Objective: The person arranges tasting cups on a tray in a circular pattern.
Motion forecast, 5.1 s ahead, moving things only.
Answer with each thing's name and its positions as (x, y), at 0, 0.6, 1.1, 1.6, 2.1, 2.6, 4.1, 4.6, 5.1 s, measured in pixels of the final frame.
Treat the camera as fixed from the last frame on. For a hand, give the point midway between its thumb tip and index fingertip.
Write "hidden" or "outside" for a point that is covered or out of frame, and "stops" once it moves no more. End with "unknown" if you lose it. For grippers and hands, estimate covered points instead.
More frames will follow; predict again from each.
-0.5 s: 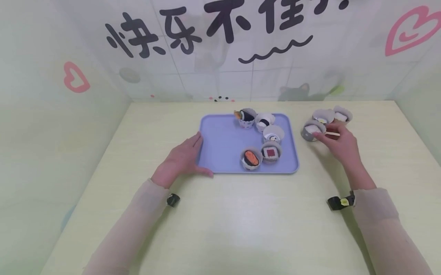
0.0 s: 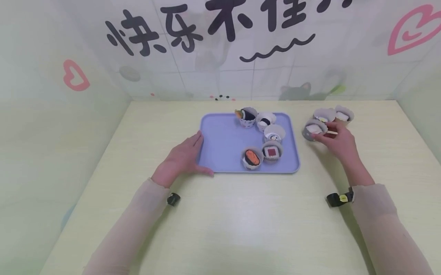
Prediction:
gray paper cup with white sushi: (314, 130) (314, 130) (315, 130) (317, 128) (316, 126) (311, 124) (239, 135) (233, 147) (232, 154)
right hand: (312, 128) (312, 129) (313, 128) (314, 128) (314, 125) (309, 123) (236, 135) (229, 146) (230, 153)

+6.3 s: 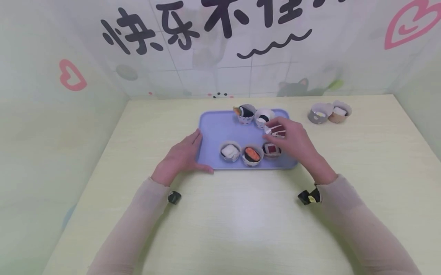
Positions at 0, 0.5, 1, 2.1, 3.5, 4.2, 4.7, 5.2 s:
gray paper cup with egg sushi: (320, 114) (320, 114) (320, 114) (320, 114) (310, 109) (297, 108) (280, 110) (259, 115)
right hand: (260, 131) (284, 124) (307, 119) (314, 114) (306, 107) (293, 108) (276, 109) (256, 115)

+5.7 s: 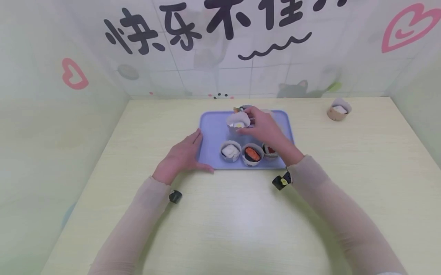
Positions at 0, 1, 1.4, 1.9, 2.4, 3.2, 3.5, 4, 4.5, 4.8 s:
gray paper cup with egg sushi: (238, 124) (223, 136) stops
right hand: (234, 123) (220, 132) (220, 132) (230, 122) (259, 111) (318, 94) (335, 91) (338, 95) (336, 103) (336, 105)

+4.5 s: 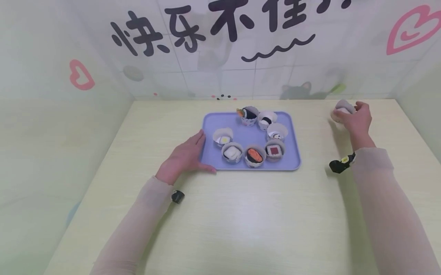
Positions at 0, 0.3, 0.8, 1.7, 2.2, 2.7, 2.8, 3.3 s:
brown paper cup with white sushi: (342, 112) (343, 112) (339, 112) (318, 109) (290, 109) (258, 114) (253, 116) hidden
right hand: (340, 105) (339, 107) (336, 107) (312, 103) (283, 105) (252, 111) (247, 113) unknown

